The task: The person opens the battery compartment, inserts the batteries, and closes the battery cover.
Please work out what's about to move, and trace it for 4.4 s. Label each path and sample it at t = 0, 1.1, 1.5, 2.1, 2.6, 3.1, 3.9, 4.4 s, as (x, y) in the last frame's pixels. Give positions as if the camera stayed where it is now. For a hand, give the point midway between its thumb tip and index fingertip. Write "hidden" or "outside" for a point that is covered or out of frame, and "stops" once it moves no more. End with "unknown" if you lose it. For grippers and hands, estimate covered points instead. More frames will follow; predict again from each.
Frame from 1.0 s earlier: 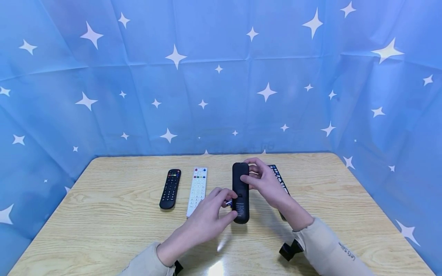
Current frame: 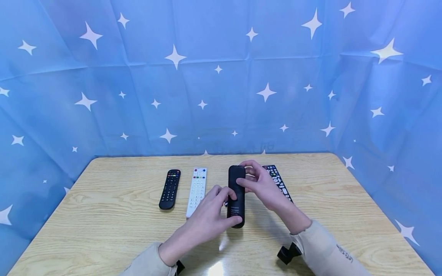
black remote control with rounded back: (236, 196) (235, 197) (235, 198) (236, 198) (237, 197) (239, 196) (241, 195) (245, 192)

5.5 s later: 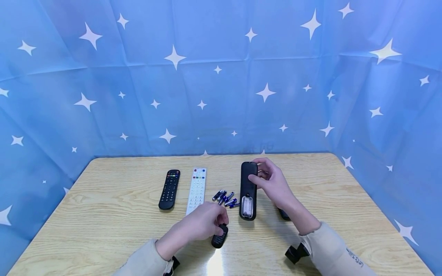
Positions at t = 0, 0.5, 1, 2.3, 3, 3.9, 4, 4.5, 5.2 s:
left hand: (230, 231) (227, 234) (228, 227) (238, 210) (234, 213) stops

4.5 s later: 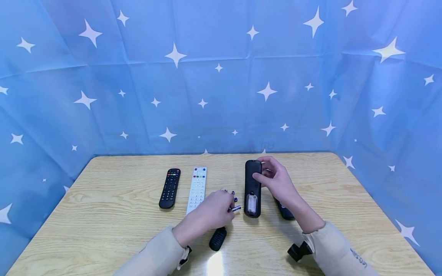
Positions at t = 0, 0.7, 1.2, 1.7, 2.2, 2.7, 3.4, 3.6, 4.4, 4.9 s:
blue and silver battery: (235, 209) (237, 210) (238, 209) (240, 206) (242, 204) (243, 206) (245, 207) stops
left hand: (235, 214) (237, 214) (240, 212) (243, 212) (246, 210) (247, 212) (248, 202) (247, 199) stops

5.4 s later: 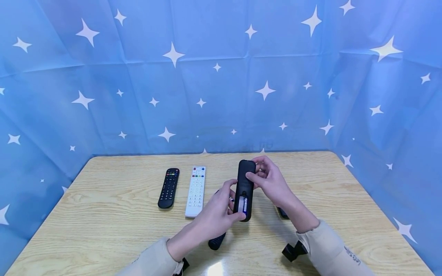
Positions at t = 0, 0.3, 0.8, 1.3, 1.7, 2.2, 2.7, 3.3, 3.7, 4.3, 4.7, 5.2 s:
blue and silver battery: hidden hidden hidden (232, 200) (232, 200) (232, 200) (230, 205) (227, 211) (228, 211) (228, 211) (227, 208) (225, 204)
left hand: (248, 197) (246, 195) (248, 195) (241, 191) (239, 197) (237, 204) (234, 212) (230, 215) (232, 213) (232, 213) (232, 210) (230, 205)

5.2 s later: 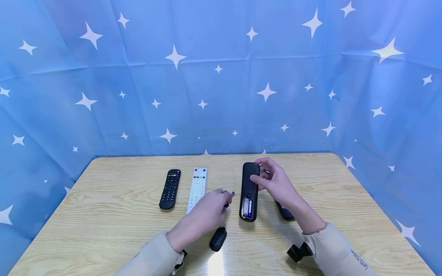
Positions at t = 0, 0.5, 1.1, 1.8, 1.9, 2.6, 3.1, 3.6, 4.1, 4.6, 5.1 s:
blue and silver battery: (226, 205) (227, 204) (229, 203) (236, 204) (236, 203) (240, 204) (240, 207) (240, 208) stops
left hand: (231, 206) (234, 205) (237, 205) (243, 205) (244, 204) (248, 204) (248, 204) (247, 204) (246, 201) (242, 193) (245, 196)

